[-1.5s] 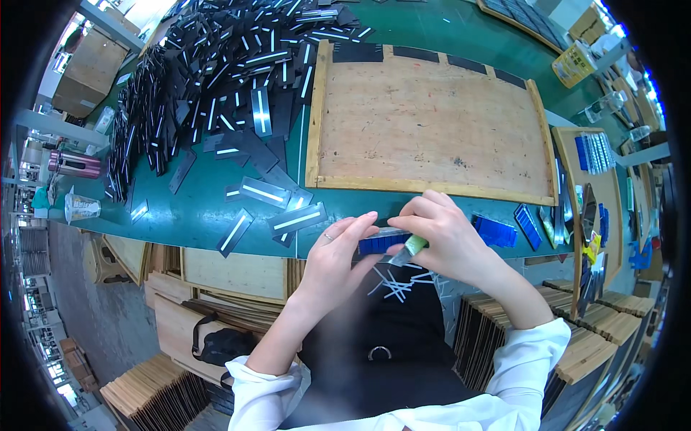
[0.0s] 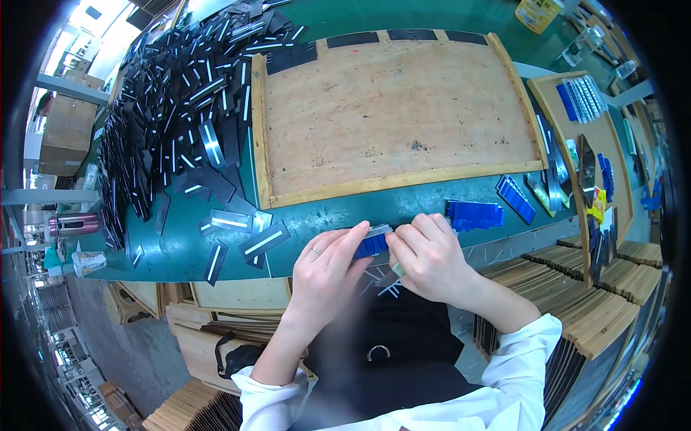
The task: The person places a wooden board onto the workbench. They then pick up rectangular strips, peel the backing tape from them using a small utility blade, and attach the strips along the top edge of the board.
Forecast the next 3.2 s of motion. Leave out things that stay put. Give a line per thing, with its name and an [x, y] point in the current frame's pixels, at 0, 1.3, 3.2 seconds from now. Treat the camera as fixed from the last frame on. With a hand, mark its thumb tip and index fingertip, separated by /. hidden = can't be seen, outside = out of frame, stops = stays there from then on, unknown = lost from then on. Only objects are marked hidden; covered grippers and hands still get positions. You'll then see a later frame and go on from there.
right hand: [399, 255]/[398, 242] [399, 260]/[397, 245] [396, 256]/[383, 226]

